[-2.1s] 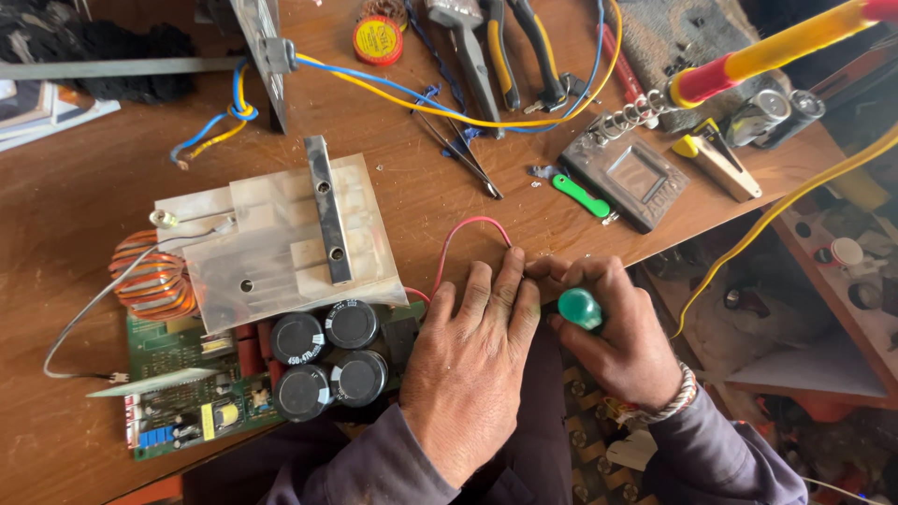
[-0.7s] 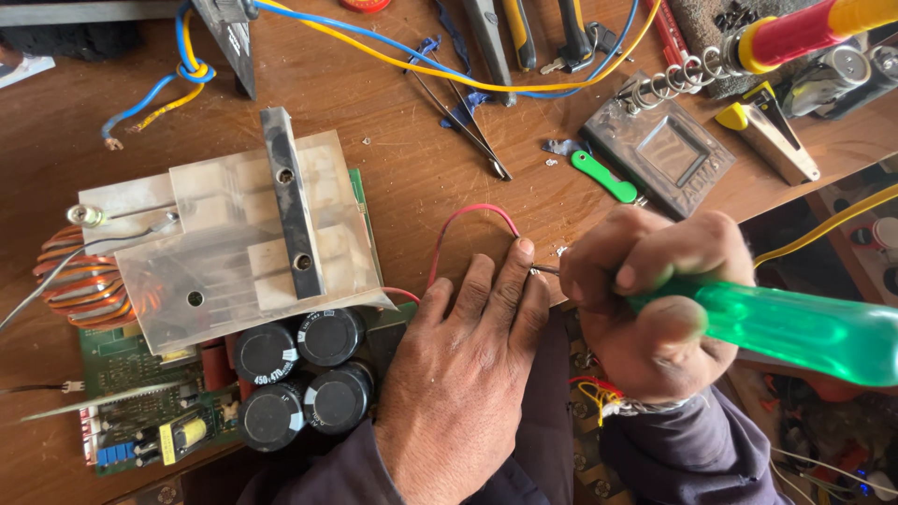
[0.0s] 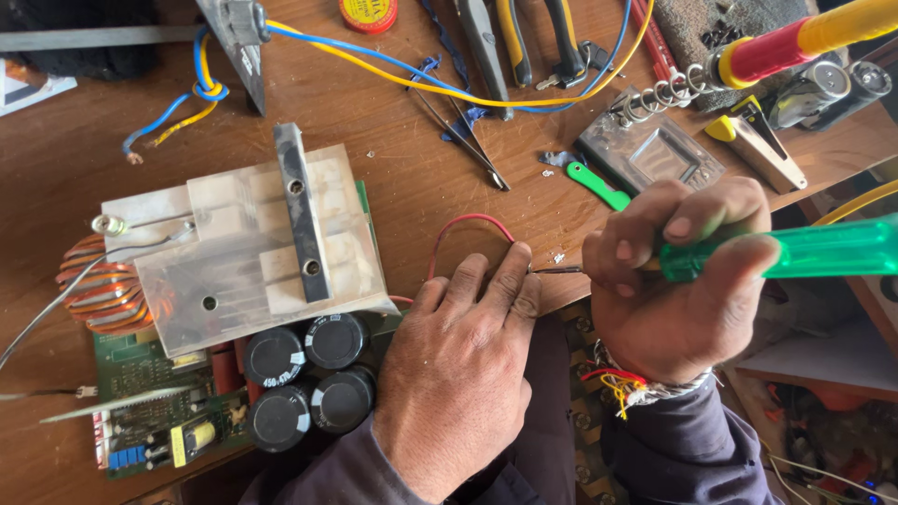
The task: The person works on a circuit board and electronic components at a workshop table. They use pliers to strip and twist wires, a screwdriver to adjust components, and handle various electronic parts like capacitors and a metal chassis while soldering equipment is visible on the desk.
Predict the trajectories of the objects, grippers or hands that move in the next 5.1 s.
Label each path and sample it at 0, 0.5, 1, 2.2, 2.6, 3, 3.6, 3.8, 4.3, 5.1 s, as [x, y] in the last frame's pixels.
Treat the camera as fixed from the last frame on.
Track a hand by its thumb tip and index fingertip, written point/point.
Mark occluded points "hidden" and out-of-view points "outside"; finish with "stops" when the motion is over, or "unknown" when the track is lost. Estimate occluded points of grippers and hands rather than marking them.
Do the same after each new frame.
green-handled screwdriver: [702, 261] [720, 240] [699, 244] [632, 231] [695, 237] [609, 292] [470, 258] [464, 251] [487, 245] [678, 311]
left hand: [516, 363]/[526, 273] [516, 372]/[523, 273] [521, 380]/[524, 287] [526, 339]/[524, 281] [524, 343]/[521, 274] [526, 341]/[520, 269] [537, 352]/[524, 285] [539, 347]/[520, 280] [539, 364]/[530, 288] [520, 341]/[523, 262]
right hand: [779, 258]/[681, 243] [809, 237]/[706, 254] [803, 243]/[709, 271] [666, 215]/[670, 264] [767, 202]/[708, 253] [672, 342]/[652, 326] [496, 358]/[568, 344] [486, 379]/[538, 348] [564, 351]/[597, 348] [710, 299]/[707, 322]

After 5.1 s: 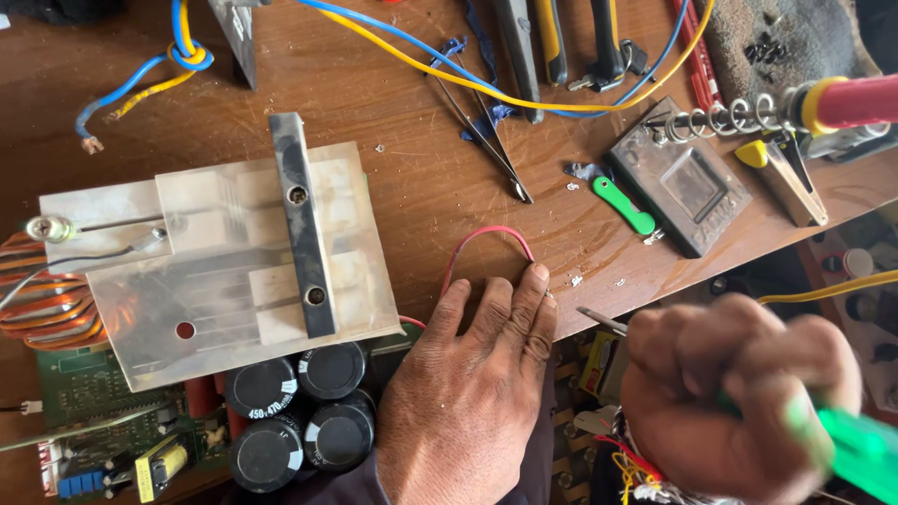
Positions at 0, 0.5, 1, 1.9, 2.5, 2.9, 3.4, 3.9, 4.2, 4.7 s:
green-handled screwdriver: [744, 407] [637, 402] [621, 360] [715, 308] [602, 342] outside stops
yellow and black pliers: [577, 28] [577, 28] [577, 28] [577, 28] [577, 28] [577, 28] [577, 28] outside outside [450, 469]
looped red wire: [483, 230] [499, 243] [520, 246] [523, 262] [500, 325] stops
left hand: [531, 381]/[540, 295] [526, 404]/[551, 298] [533, 355]/[560, 252] [563, 294]/[540, 268] outside outside outside outside unknown
right hand: [767, 384]/[750, 399] [568, 342]/[590, 311] [568, 319]/[588, 318] [647, 307]/[684, 253] [549, 330]/[566, 325] outside [566, 159]/[578, 151] [569, 32]/[618, 36] outside [360, 472]/[335, 435]

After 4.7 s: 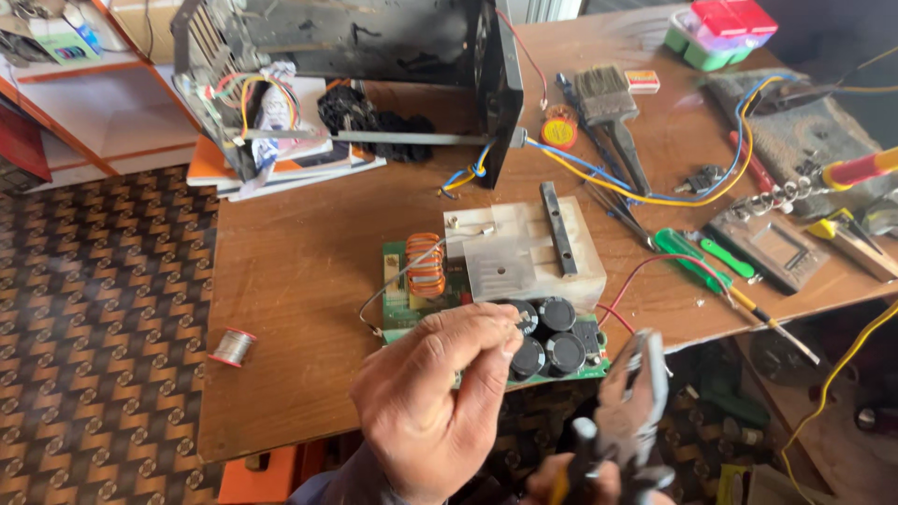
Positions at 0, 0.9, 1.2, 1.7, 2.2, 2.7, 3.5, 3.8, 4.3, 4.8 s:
yellow and black pliers: [620, 442] [568, 453] [570, 460] [561, 471] [555, 468] [560, 472] [555, 468] [546, 460] [542, 460] [548, 467]
small metal terminal connector: [518, 324] [552, 378] [555, 386] [542, 399] [536, 392] [539, 400] [531, 397] [510, 378] [512, 384] [527, 400]
left hand: [506, 332]/[496, 319] [542, 387]/[526, 378] [543, 397]/[526, 388] [522, 412]/[504, 406] [519, 421]/[501, 408] [517, 411]/[494, 410] [498, 405]/[480, 409] [472, 392]/[470, 388] [479, 393]/[489, 381] [494, 411]/[502, 400]
right hand: [545, 446]/[518, 426] [553, 473]/[550, 426] [550, 482]/[546, 423] [541, 487]/[534, 445] [545, 476]/[538, 438] [539, 480]/[538, 439] [533, 483]/[533, 441] outside/[526, 449] [524, 502]/[522, 460] [527, 504]/[519, 454]

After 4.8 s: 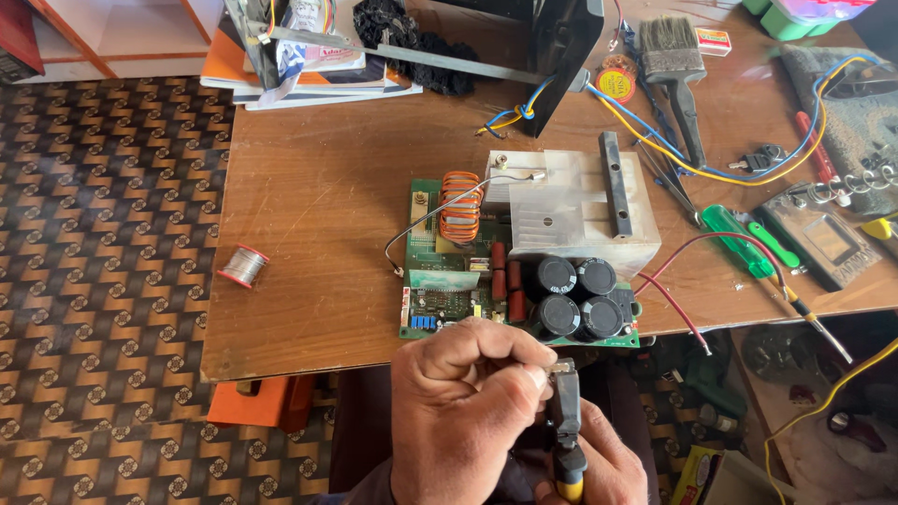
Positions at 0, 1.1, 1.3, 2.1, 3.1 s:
yellow and black pliers: [567, 438] [564, 439] [565, 440] [631, 433] [679, 180]
small metal terminal connector: [558, 368] [556, 365] [556, 364] [539, 347] [555, 409]
left hand: [533, 374]/[545, 364] [530, 375]/[541, 368] [528, 375]/[540, 368] [511, 348]/[523, 334] [543, 409]/[544, 392]
right hand: [537, 470]/[533, 421] [538, 473]/[538, 427] [539, 472]/[536, 431] [592, 466]/[598, 411] [774, 155]/[764, 135]

